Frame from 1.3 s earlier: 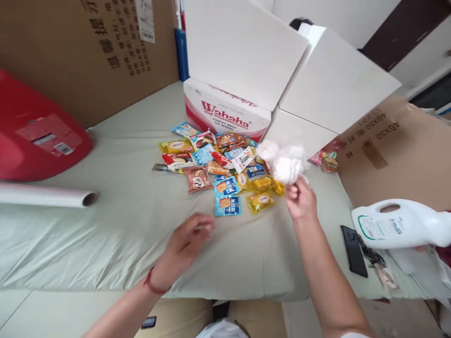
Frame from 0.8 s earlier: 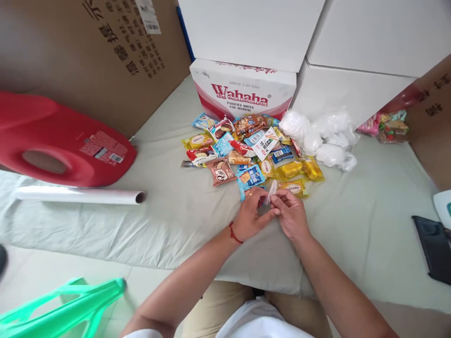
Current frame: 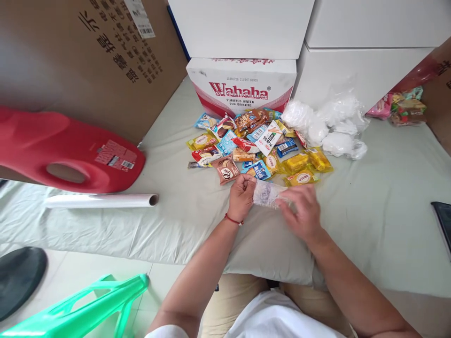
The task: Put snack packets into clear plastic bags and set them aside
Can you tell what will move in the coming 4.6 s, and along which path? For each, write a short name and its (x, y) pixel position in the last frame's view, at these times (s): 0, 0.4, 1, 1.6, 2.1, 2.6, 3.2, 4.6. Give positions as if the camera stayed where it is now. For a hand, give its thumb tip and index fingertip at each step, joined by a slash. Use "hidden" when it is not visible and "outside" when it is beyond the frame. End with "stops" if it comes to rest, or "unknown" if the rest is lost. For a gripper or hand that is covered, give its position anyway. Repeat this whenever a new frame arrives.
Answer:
clear plastic sheet: (268, 194) (271, 180) (271, 182) (271, 186) (272, 185) (278, 192) (278, 202) (284, 223)
left hand: (257, 178)/(253, 182) (250, 175)/(252, 179) (274, 194)/(272, 199) (276, 197)/(273, 198) (270, 194)/(268, 193) (268, 197)/(266, 198) (258, 189)/(259, 190) (276, 227)/(271, 225)
right hand: (278, 199)/(277, 193) (277, 196)/(275, 198) (275, 197)/(275, 193) (277, 196)/(277, 198) (277, 196)/(276, 195) (288, 190)/(284, 192) (299, 185)/(297, 190) (290, 261)/(283, 269)

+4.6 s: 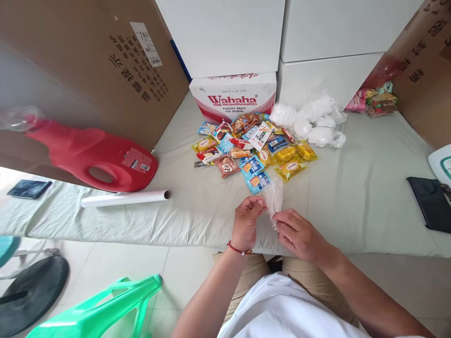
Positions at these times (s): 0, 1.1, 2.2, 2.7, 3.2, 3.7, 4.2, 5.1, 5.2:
clear plastic sheet: (273, 198) (280, 196) (277, 203) (276, 210) (274, 206) (264, 200) (270, 205) (277, 222) (275, 220)
left hand: (265, 200)/(263, 203) (282, 216)/(287, 218) (240, 211)/(242, 221) (240, 211)/(236, 211) (237, 190)/(227, 185) (298, 222)/(289, 224) (294, 221)/(291, 220) (239, 236)/(235, 235) (242, 236)/(239, 235)
right hand: (280, 229)/(273, 234) (281, 211)/(278, 209) (323, 213)/(322, 219) (326, 200)/(324, 205) (310, 229)/(309, 231) (295, 231)/(293, 237) (294, 217)/(292, 218) (317, 214)/(314, 209) (300, 224)/(300, 200)

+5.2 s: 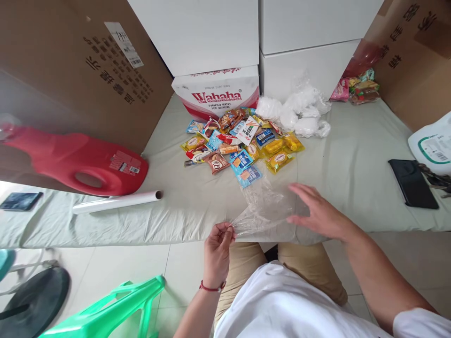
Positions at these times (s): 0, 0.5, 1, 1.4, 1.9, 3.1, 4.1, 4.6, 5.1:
clear plastic sheet: (264, 210) (246, 218) (259, 217) (258, 213) (255, 212) (257, 207) (257, 205) stops
left hand: (233, 227)/(231, 227) (230, 224)/(225, 211) (222, 194)/(225, 205) (225, 198)/(223, 212) (212, 200)/(206, 202) (216, 189)/(218, 190) (211, 191)/(211, 186) (207, 207)/(205, 199) (228, 177)/(233, 177)
right hand: (287, 211)/(287, 189) (251, 210)/(253, 213) (277, 190)/(281, 199) (275, 196)/(278, 185) (265, 177)/(273, 182) (276, 172)/(281, 179) (232, 199)/(233, 200) (218, 208)/(219, 190) (217, 212)/(216, 196)

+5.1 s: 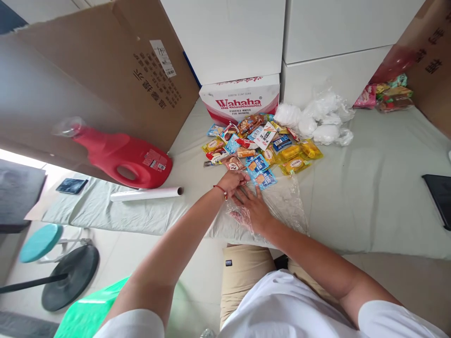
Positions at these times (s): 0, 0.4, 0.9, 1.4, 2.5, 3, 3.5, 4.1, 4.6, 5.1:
clear plastic sheet: (271, 207) (269, 212) (270, 210) (273, 213) (260, 215) stops
white snack packet with black lettering: (265, 136) (265, 136) (265, 136) (265, 136) (265, 136) (256, 137) (291, 147) stops
red and white snack packet: (246, 144) (246, 144) (246, 144) (246, 144) (246, 144) (248, 129) (246, 136) stops
brown nut snack packet: (250, 124) (250, 124) (250, 124) (250, 124) (250, 124) (250, 124) (250, 124) (250, 124) (251, 131) (250, 139)
left hand: (244, 179)/(249, 180) (246, 182)/(251, 182) (247, 185)/(254, 184) (254, 190)/(257, 182) (246, 197)/(241, 182) stops
right hand: (232, 212)/(231, 197) (244, 218)/(240, 216) (231, 233)/(225, 225) (218, 286)/(224, 283) (279, 182)/(276, 177) (254, 134)/(255, 131) (295, 133)/(301, 129) (245, 149)/(239, 148) (233, 129)/(232, 124) (251, 150)/(248, 146)

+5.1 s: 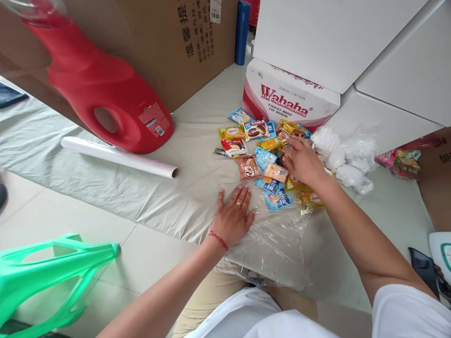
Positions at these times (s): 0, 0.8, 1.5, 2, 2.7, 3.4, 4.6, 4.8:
blue cracker packet: (278, 200) (277, 200) (276, 200) (287, 195) (286, 214) (263, 232) (270, 244) (270, 244)
blue cracker packet: (270, 185) (268, 183) (276, 195) (286, 188) (307, 174) stops
yellow cake packet: (318, 185) (318, 185) (318, 185) (318, 185) (318, 185) (318, 185) (327, 180) (320, 181)
brown nut snack packet: (288, 152) (304, 147) stops
right hand: (280, 162)/(276, 155) (272, 183)/(275, 178) (276, 205)/(273, 191) (284, 193)/(284, 190) (286, 213)/(279, 208) (262, 239)/(255, 224) (333, 186)/(331, 180) (332, 182)/(331, 174)

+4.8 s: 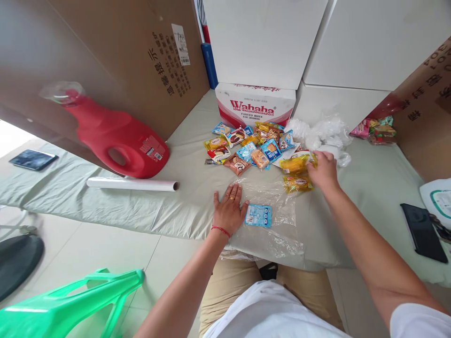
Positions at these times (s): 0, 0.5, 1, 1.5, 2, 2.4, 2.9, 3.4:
clear plastic sheet: (263, 219) (263, 219) (263, 219) (263, 219) (263, 219) (256, 219) (254, 227) (248, 229)
small orange biscuit packet: (259, 159) (258, 155) (253, 213) (255, 212) (255, 214) (255, 214) (251, 211) (251, 213)
yellow cake packet: (296, 162) (280, 167) stops
left hand: (246, 201)/(242, 186) (245, 201)/(242, 186) (239, 198)/(240, 185) (243, 204)/(238, 186) (235, 204)/(239, 191) (243, 227)/(259, 217) (241, 229)/(256, 217) (228, 208)/(226, 195)
right hand: (305, 160)/(304, 154) (259, 161)/(262, 152) (256, 222)/(252, 206) (257, 224)/(251, 204) (263, 188)/(261, 180) (258, 186)/(257, 186) (257, 223)/(245, 219) (260, 224)/(244, 223)

